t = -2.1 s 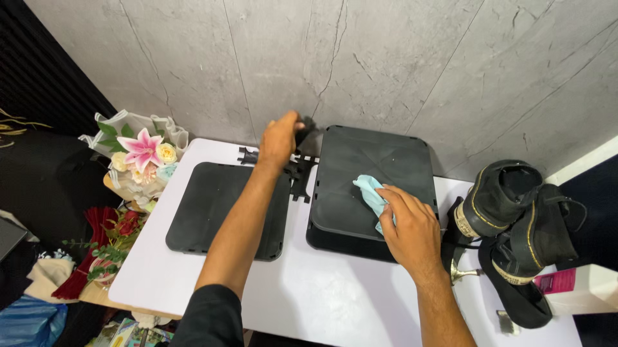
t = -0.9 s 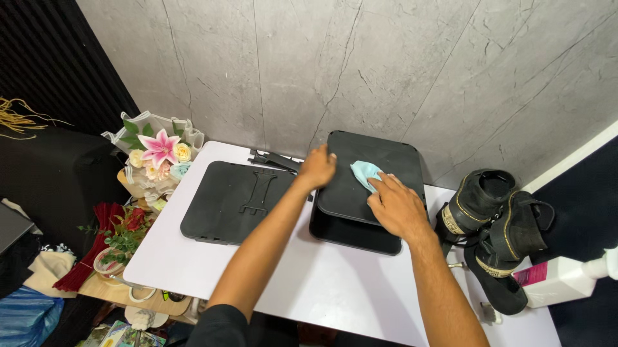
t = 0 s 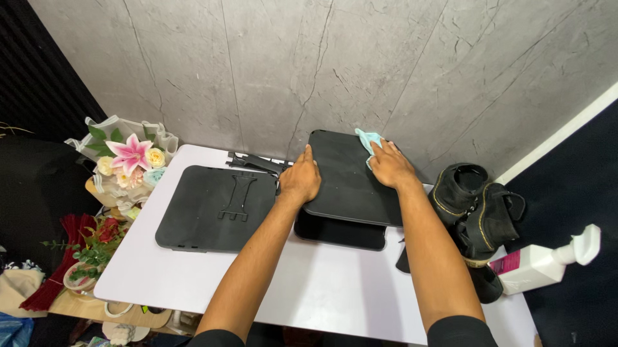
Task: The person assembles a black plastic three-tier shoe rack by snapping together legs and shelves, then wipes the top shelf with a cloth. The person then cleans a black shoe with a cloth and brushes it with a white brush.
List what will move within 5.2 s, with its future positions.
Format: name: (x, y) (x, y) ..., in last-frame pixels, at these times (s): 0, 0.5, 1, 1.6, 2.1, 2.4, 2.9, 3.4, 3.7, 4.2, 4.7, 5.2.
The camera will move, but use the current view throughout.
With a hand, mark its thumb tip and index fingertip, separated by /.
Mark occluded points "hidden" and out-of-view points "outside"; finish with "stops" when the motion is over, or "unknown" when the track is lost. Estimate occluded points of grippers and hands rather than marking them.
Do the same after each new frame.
light blue cloth: (370, 143) (329, 195) (376, 177) (350, 231) (328, 261) (314, 260) (305, 253) (307, 251) (310, 254) (313, 263) (321, 260) (323, 256)
black plastic rack leg: (261, 163) (261, 163) (261, 163) (261, 163) (261, 163) (261, 163) (261, 163) (261, 157) (265, 158) (277, 136) (301, 120) (317, 103)
left hand: (314, 163)/(305, 146) (314, 163)/(308, 146) (314, 165)/(309, 148) (313, 163)/(307, 147) (277, 181)/(271, 176) (247, 192)/(242, 185) (279, 181)/(281, 160) (281, 188)/(285, 175) (263, 165)/(265, 157) (268, 156)/(262, 148) (297, 139)/(294, 134) (315, 118)/(307, 115)
right hand: (372, 159)/(374, 142) (336, 215)/(333, 194) (376, 196)/(377, 177) (369, 245)/(359, 225) (333, 275)/(331, 256) (315, 274)/(316, 256) (302, 261)/(305, 245) (302, 261)/(304, 248) (303, 261)/(305, 250) (306, 263)/(307, 252) (317, 271)/(319, 251) (315, 271)/(318, 251)

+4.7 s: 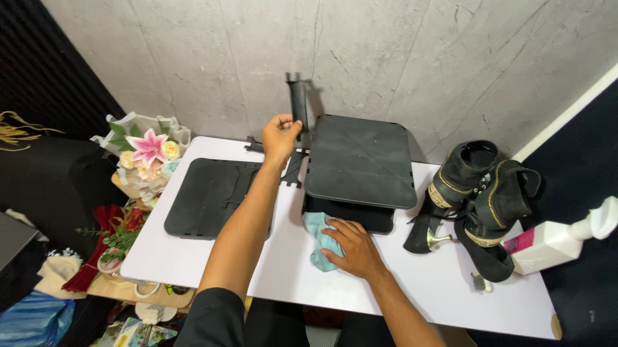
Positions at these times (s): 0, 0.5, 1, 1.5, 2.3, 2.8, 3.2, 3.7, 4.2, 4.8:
light blue cloth: (322, 240) (327, 231) (330, 229) (328, 225) (315, 233) stops
black plastic rack leg: (298, 104) (317, 82) (332, 84) (328, 86) (307, 88) stops
black plastic rack leg: (257, 146) (257, 146) (257, 146) (257, 146) (257, 146) (257, 146) (256, 137) (260, 135) (267, 122) (391, 139)
left hand: (299, 124)/(295, 120) (316, 102)/(307, 100) (321, 108)/(313, 103) (319, 113)/(312, 105) (291, 153)/(288, 150) (265, 163)/(265, 157) (270, 153)/(273, 151) (268, 150)/(272, 147) (273, 154)/(285, 141) (351, 163)/(364, 144)
right hand: (323, 253)/(325, 233) (321, 252)/(324, 233) (321, 253)/(324, 233) (322, 252)/(325, 234) (316, 231)/(319, 218) (291, 214)/(291, 199) (294, 204)/(295, 193) (293, 201)/(290, 190) (306, 184)/(308, 167) (394, 146)/(400, 135)

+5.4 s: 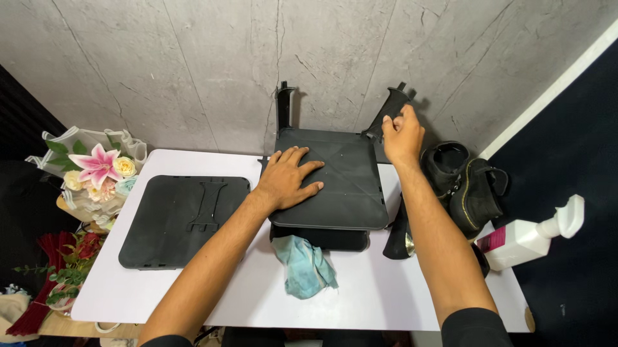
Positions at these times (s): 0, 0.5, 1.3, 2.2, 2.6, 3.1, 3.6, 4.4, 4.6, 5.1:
black two-tier rack base: (327, 184) (327, 184) (315, 195) (315, 198) (313, 198) (319, 199) (324, 187) stops
black plastic rack leg: (207, 206) (207, 206) (207, 206) (207, 206) (207, 206) (207, 206) (207, 206) (215, 197) (237, 176) (260, 163)
black plastic rack leg: (388, 113) (374, 108) (366, 126) (368, 127) (368, 120) stops
left hand: (321, 187)/(320, 164) (320, 186)/(318, 164) (308, 198)/(310, 174) (308, 204)/(310, 179) (308, 204)/(309, 177) (305, 214)/(288, 184) (295, 201)/(287, 186) (222, 208)/(204, 190) (241, 191)/(225, 178) (272, 176)/(251, 165)
right hand: (387, 117)/(400, 110) (374, 114)/(385, 105) (367, 131)/(376, 127) (359, 149)/(372, 157) (333, 205)/(346, 179) (302, 248)/(323, 206) (310, 235)/(322, 205) (304, 220)/(312, 208) (307, 218)/(314, 206) (312, 214)/(316, 202)

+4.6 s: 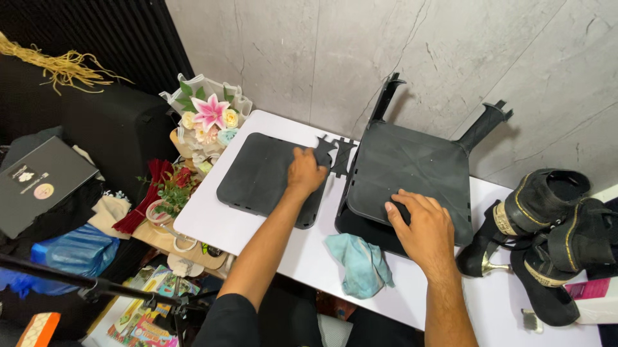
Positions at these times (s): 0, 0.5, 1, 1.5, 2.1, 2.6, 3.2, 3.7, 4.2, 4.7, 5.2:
black plastic rack leg: (322, 154) (344, 149) (340, 131) (380, 141) (413, 160) (376, 160) (376, 152) (371, 167) (366, 164) (367, 163) (386, 152)
black plastic rack leg: (342, 157) (342, 157) (350, 133) (412, 141) (460, 172) (481, 193) (522, 193) (504, 191) (491, 193) (492, 193) (493, 186)
left hand: (321, 169)/(310, 153) (351, 164)/(335, 148) (354, 136)/(345, 136) (389, 163)/(389, 141) (411, 183)/(411, 139) (392, 155)/(397, 147) (370, 162)/(385, 131) (387, 175)/(389, 146) (376, 172)/(382, 146) (360, 160)/(377, 140) (378, 156)/(390, 131)
right hand: (389, 208)/(396, 200) (393, 207)/(399, 197) (395, 206)/(398, 197) (410, 172)/(414, 154) (466, 166)/(471, 162) (486, 185)/(478, 165) (483, 193)/(498, 176) (482, 201)/(481, 184) (468, 204)/(469, 191) (467, 211)/(473, 196) (422, 182)/(421, 167)

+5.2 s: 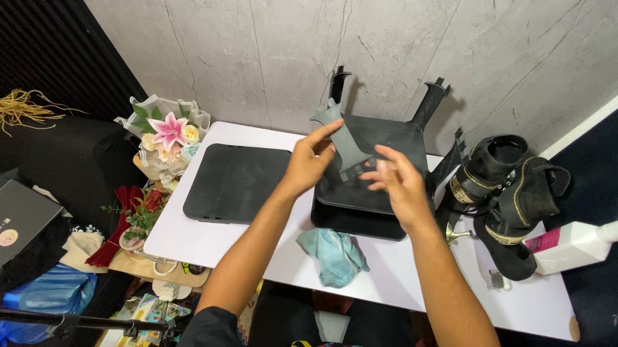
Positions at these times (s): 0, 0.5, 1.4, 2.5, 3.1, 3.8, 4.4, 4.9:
black square shelf panel: (238, 183) (238, 183) (238, 183) (238, 183) (238, 183) (242, 190) (207, 163) (269, 100)
black plastic rack leg: (345, 143) (353, 145) (320, 137) (323, 139) (314, 144) stops
left hand: (334, 148)/(342, 122) (329, 149)/(347, 116) (324, 161)/(320, 140) (322, 166)/(320, 146) (279, 172)/(273, 153) (205, 209)/(187, 198) (138, 195)/(142, 180) (178, 140)/(180, 116)
right hand: (378, 166)/(377, 152) (373, 154)/(371, 143) (388, 165)/(392, 155) (372, 172)/(369, 159) (343, 188)/(344, 180) (273, 238)/(279, 209) (267, 208)/(267, 179) (343, 163)/(349, 133)

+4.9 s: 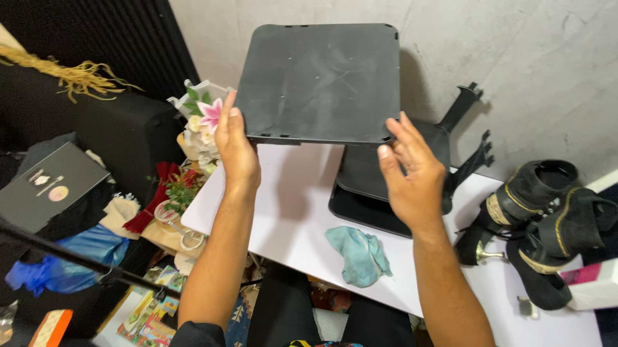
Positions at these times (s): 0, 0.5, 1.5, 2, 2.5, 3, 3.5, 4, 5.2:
black square shelf panel: (321, 84) (428, 86) (456, 82) (456, 77) (422, 128) (412, 87) (454, 76) (453, 79) (439, 83)
left hand: (234, 110)/(238, 91) (343, 92)/(340, 73) (371, 65)/(368, 58) (370, 106)/(365, 63) (328, 75)/(340, 72) (339, 90)/(341, 64) (377, 75)/(376, 54) (362, 75)/(374, 55) (349, 78)/(363, 64)
right hand: (382, 149)/(391, 122) (507, 147)/(520, 126) (560, 112)/(566, 99) (563, 127)/(571, 104) (565, 128)/(552, 99) (507, 134)/(538, 97) (541, 127)/(533, 97) (537, 119)/(528, 95) (518, 126)/(513, 100)

